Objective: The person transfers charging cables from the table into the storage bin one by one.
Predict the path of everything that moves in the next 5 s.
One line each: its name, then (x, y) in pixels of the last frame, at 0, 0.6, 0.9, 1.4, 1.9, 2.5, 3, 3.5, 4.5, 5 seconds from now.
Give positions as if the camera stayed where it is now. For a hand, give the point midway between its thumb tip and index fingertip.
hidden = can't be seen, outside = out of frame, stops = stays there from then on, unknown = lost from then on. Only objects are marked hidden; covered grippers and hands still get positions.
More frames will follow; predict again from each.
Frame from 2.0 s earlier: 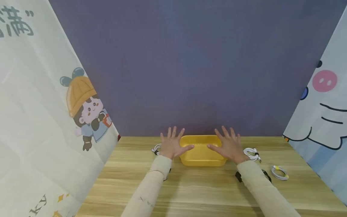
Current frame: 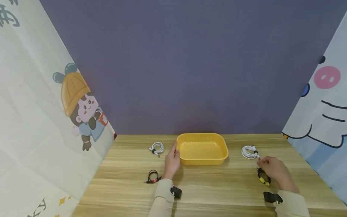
black coiled cable with yellow tie: (264, 177) (263, 177) (262, 176) (257, 168) (252, 163) (249, 155) (244, 153) (240, 151) (222, 148) (217, 147)
right hand: (262, 165) (264, 177) (262, 177) (263, 174) (257, 168) (254, 161) (249, 158) (244, 156) (228, 153) (223, 151)

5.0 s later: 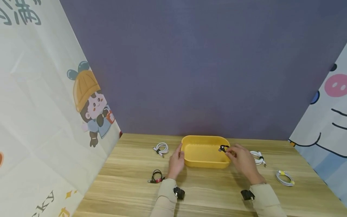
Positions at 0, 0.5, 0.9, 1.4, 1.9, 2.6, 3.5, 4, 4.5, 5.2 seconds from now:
black coiled cable with yellow tie: (224, 149) (220, 149) (217, 151) (215, 154) (214, 156) (214, 158) (214, 158) (217, 159) stops
right hand: (228, 155) (224, 154) (221, 155) (219, 158) (218, 159) (221, 161) (219, 161) (227, 150) (249, 154) (255, 158)

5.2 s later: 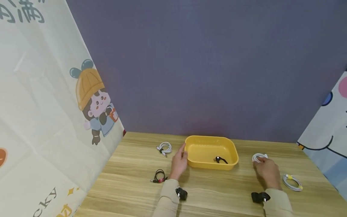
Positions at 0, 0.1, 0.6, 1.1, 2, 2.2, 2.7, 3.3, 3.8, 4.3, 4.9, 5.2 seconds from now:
white coiled cable with black tie: (260, 158) (260, 158) (258, 160) (258, 160) (257, 160) (257, 160) (255, 163) (254, 160) (253, 158) (251, 152) (248, 149) (246, 148)
right hand: (260, 160) (260, 161) (261, 165) (260, 165) (261, 166) (261, 165) (261, 167) (260, 164) (259, 162) (256, 155) (253, 154) (251, 152)

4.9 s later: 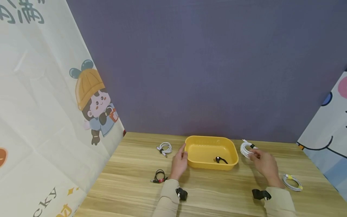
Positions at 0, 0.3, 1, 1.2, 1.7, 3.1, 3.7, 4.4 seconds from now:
white coiled cable with black tie: (248, 149) (246, 149) (242, 147) (240, 148) (236, 147) (230, 147) (226, 151) (222, 152)
right hand: (253, 154) (251, 153) (247, 153) (246, 153) (242, 153) (236, 154) (232, 158) (228, 158)

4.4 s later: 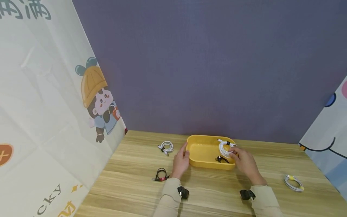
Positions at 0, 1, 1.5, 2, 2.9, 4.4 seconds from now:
white coiled cable with black tie: (226, 148) (222, 148) (220, 148) (220, 149) (220, 151) (221, 152)

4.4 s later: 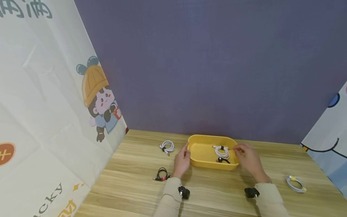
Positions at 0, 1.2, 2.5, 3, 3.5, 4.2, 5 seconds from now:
white coiled cable with yellow ties: (296, 184) (296, 184) hidden hidden (287, 179) (284, 169) (275, 161)
right hand: (237, 151) (282, 157) unknown

